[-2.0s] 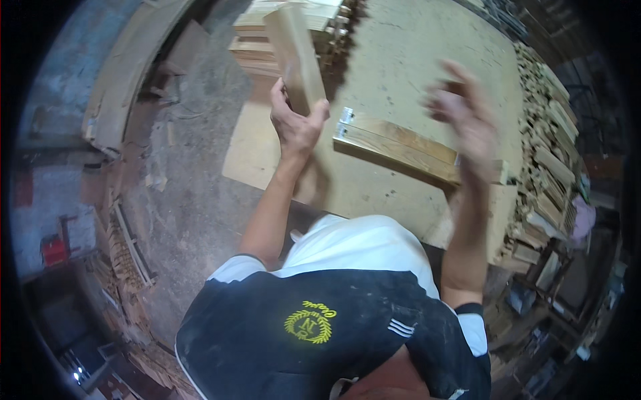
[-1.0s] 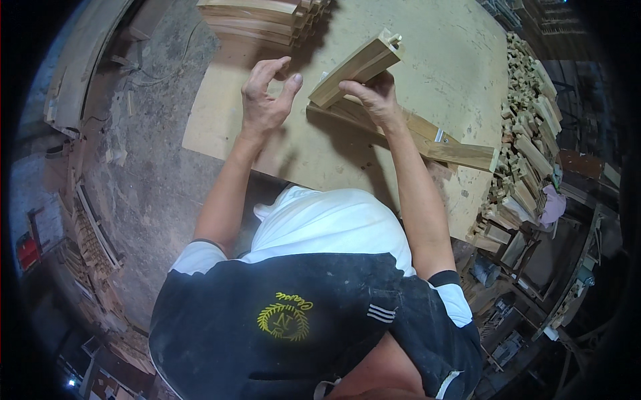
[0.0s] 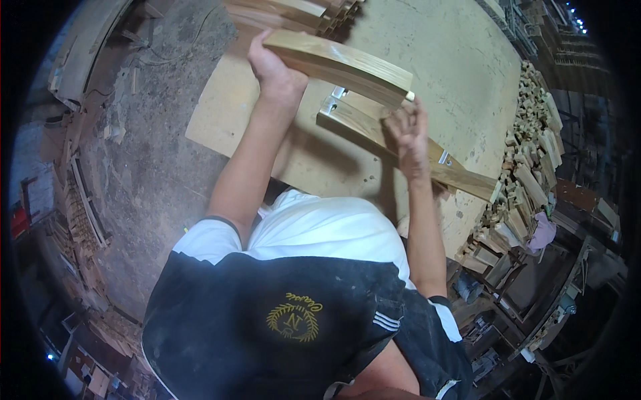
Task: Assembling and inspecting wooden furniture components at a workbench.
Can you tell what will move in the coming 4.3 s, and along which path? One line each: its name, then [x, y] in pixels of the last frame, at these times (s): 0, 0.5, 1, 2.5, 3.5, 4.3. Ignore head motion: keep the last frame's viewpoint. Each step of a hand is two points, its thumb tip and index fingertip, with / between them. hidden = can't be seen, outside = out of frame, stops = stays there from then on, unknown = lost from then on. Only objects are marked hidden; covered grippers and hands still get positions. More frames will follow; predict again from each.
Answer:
wide tenoned wooden rail: [339, 66] [375, 87] [371, 81] [355, 101] stops
long mortised wooden leg: [383, 118] [383, 118] [383, 118] [445, 100] [472, 150] [445, 99]
left hand: [268, 29]/[287, 25] [256, 60]/[268, 59] [360, 104]/[355, 55] [320, 29]/[351, 43] [344, 67]/[351, 48] [531, 31]/[526, 6]
right hand: [387, 136]/[410, 92] [387, 89]/[402, 75] [366, 92]/[386, 69] [513, 178]/[501, 171] [532, 199]/[532, 189] [526, 171]/[525, 164]

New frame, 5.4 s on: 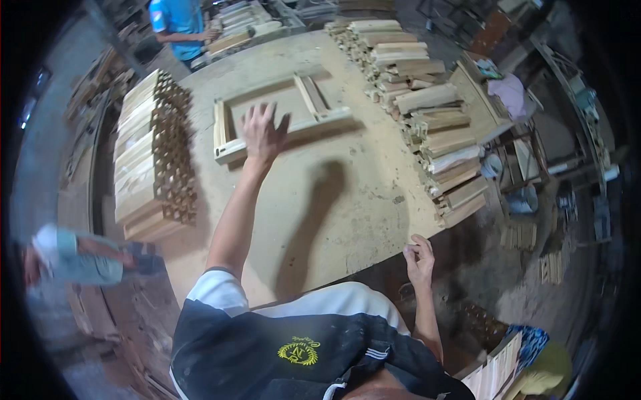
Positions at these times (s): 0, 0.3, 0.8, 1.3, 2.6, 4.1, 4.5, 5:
wide tenoned wooden rail: [221, 125] [231, 78] stops
long mortised wooden leg: [265, 86] [276, 55] stops
long mortised wooden leg: [285, 133] [280, 87] stops
narrow tenoned wooden rail: [311, 95] [300, 56] stops
batch of mortised wooden legs: [496, 372] [496, 372] [496, 372] [496, 372] outside [394, 307] [345, 222] [332, 205]
left hand: [295, 133]/[279, 124] [364, 230]/[366, 219] [272, 240]/[278, 232] [349, 296]/[358, 292] [469, 331]/[462, 339] [333, 241]/[343, 237] [288, 151]/[295, 164] [297, 132]/[286, 141]
right hand: [407, 249]/[414, 238] [364, 281]/[374, 266] unknown

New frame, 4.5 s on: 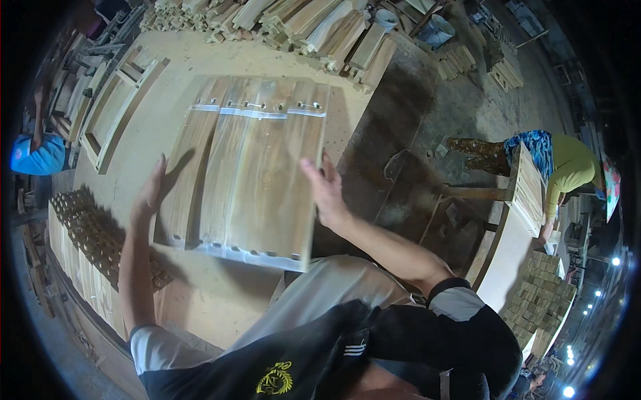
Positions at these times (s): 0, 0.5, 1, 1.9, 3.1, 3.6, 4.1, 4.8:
batch of mortised wooden legs: [245, 170] [236, 163] [198, 156] stops
long mortised wooden leg: hidden hidden hidden [289, 207] [269, 194] stops
long mortised wooden leg: hidden hidden hidden [270, 192] [244, 185] stops
narrow tenoned wooden rail: hidden hidden hidden hidden [301, 16] [285, 1] [276, 97] [287, 138]
left hand: [165, 158]/[186, 159] [166, 134]/[170, 148] [169, 227]/[152, 228] [232, 294]/[229, 283] [283, 187]/[241, 171] [280, 180]/[236, 171] [289, 94]/[252, 90] [240, 159]/[195, 181]
right hand: [306, 161]/[312, 151] [261, 179]/[278, 183] [321, 130]/[318, 128] [328, 127]/[326, 112] [303, 19]/[285, 17] [301, 4]/outside [294, 109]/[268, 99] [329, 114]/[318, 101]

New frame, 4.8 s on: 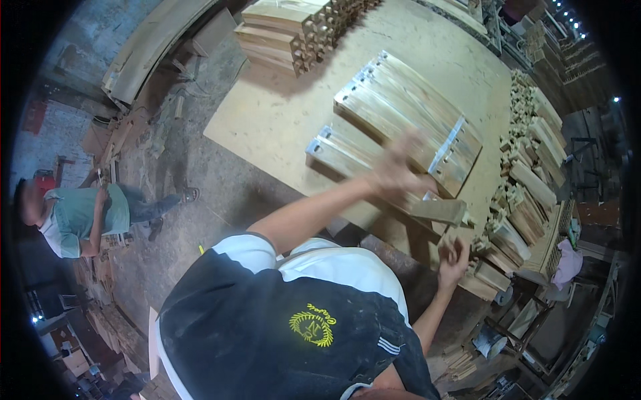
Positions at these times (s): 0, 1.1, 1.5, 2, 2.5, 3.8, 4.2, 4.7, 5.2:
long mortised wooden leg: [369, 162] [369, 162] [369, 162] [369, 162] [369, 162] [404, 168] [406, 174] [414, 159] [403, 158]
wide tenoned wooden rail: hidden [338, 100] [339, 121] [325, 135] [315, 138] stops
left hand: [424, 172]/[413, 130] [315, 135]/[308, 111] [301, 98]/[307, 84] [321, 127]/[329, 112] [302, 112]/[313, 127] [295, 96]/[310, 81] [290, 102]/[305, 83] [432, 207]/[434, 155] [424, 205]/[418, 168]
right hand: [442, 247]/[453, 238] [316, 116]/[337, 99] [322, 137]/[342, 114] [314, 158]/[331, 125] [441, 245]/[442, 244] [516, 230]/[517, 223] [507, 233]/[511, 226] [482, 233]/[495, 228] [421, 206]/[442, 196]

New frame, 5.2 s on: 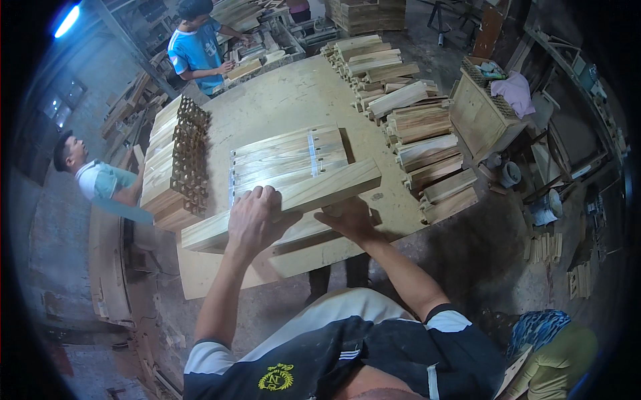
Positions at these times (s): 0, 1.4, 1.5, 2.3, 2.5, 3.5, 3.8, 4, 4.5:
long mortised wooden leg: [306, 230] [306, 230] [304, 230] [272, 125] [266, 102] [262, 88] stops
long mortised wooden leg: [285, 203] [283, 205] [287, 217] [251, 122] [261, 114] [270, 123] stops
narrow tenoned wooden rail: [339, 208] [334, 215] [338, 222] [294, 112] [287, 94] [292, 95] stops
wide tenoned wooden rail: [228, 245] [228, 245] [237, 249] [223, 144] [223, 124] [228, 118] stops
left hand: [297, 219]/[271, 205] [289, 221]/[271, 195] [287, 243]/[271, 222] [245, 138]/[237, 123] [264, 121]/[257, 120] [307, 147]/[294, 143] [290, 182]/[271, 165] [251, 212]/[232, 207] [243, 230]/[224, 227]
right hand: [317, 217]/[326, 195] [372, 218]/[389, 195] [372, 215]/[387, 194] [380, 218]/[389, 206] [382, 221]/[391, 211] [380, 219]/[389, 208] stops

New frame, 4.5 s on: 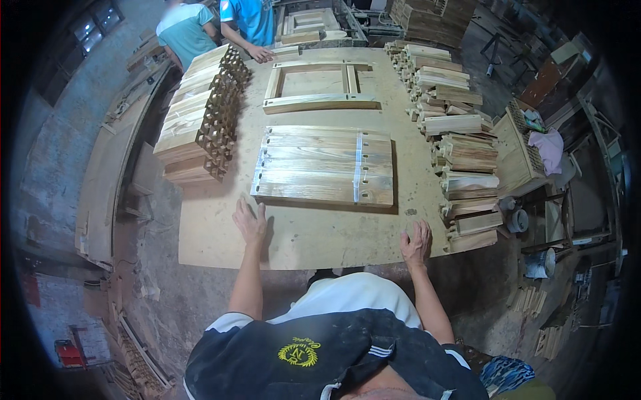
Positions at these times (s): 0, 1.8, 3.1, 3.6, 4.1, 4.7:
left hand: [261, 206]/[241, 197] [238, 183]/[246, 183] [251, 179]/[256, 187] [284, 196]/[272, 170] [350, 269]/[360, 254] [341, 278]/[356, 248]
right hand: [403, 233]/[416, 222] [392, 198]/[398, 196] [396, 193]/[395, 200] [429, 248]/[430, 244] [423, 381]/[426, 384] outside

